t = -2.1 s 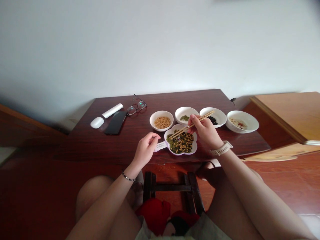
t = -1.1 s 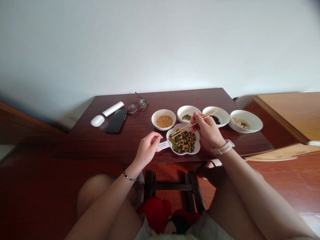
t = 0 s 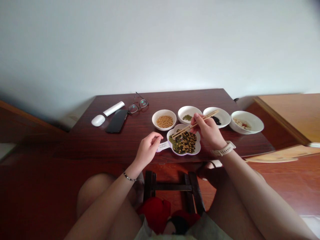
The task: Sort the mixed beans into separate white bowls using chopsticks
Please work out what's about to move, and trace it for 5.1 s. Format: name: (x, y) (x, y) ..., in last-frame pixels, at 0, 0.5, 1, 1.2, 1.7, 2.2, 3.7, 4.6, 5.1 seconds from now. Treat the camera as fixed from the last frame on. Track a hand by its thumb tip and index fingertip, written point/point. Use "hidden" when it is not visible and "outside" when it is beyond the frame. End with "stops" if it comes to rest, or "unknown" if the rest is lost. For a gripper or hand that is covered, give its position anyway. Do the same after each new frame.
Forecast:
pair of wooden chopsticks: (195, 124) (196, 124) (197, 123) (197, 124) (198, 124) (199, 124) (198, 124) (201, 122) (200, 116)
right hand: (194, 113)/(192, 124) (196, 112)/(193, 124) (196, 112)/(193, 124) (198, 112)/(194, 123) (197, 113)/(195, 124) (199, 112)/(196, 124) (197, 113)/(194, 124) (204, 108)/(202, 119) (207, 104)/(204, 113)

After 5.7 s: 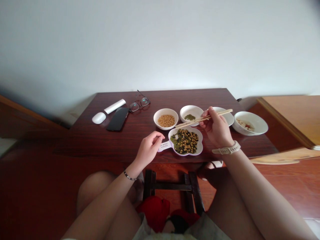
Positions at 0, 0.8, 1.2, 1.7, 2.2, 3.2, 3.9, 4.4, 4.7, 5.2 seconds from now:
pair of wooden chopsticks: (203, 119) (200, 125) stops
right hand: (209, 106)/(206, 117) (198, 114)/(195, 125) (199, 113)/(197, 124) (200, 113)/(198, 124) (202, 112)/(199, 124) (202, 112)/(199, 123) (202, 113)/(199, 124) stops

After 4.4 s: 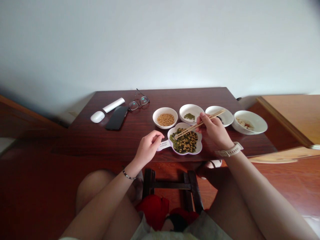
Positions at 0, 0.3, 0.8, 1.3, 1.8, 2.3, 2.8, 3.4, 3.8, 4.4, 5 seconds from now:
right hand: (200, 112)/(197, 124) (199, 112)/(197, 124) (199, 112)/(196, 124) (198, 113)/(195, 124) (198, 113)/(195, 124) (196, 114)/(194, 125) stops

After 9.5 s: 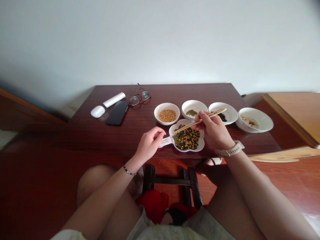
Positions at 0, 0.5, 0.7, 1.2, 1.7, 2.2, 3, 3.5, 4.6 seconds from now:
pair of wooden chopsticks: (200, 121) (200, 121) (201, 122) (208, 122) (202, 122) (203, 122) (204, 121) (204, 121) (207, 116)
right hand: (199, 110)/(196, 121) (200, 111)/(197, 122) (201, 111)/(198, 121) (210, 109)/(206, 120) (202, 112)/(198, 122) (203, 110)/(198, 121) (206, 108)/(201, 120) (206, 109)/(202, 120) (213, 102)/(209, 113)

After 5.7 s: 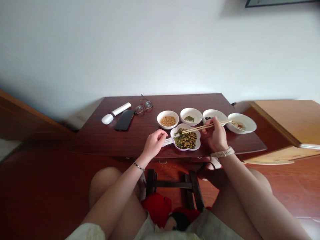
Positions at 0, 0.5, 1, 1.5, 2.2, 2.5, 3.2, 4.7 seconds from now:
pair of wooden chopsticks: (206, 127) (207, 129) (208, 129) (216, 126) stops
right hand: (214, 116)/(208, 125) (216, 120)/(209, 127) (218, 120)/(210, 128) (225, 117)/(212, 124) (212, 118)/(205, 126) (211, 118)/(205, 126) (210, 118)/(205, 125) (217, 116)/(209, 127)

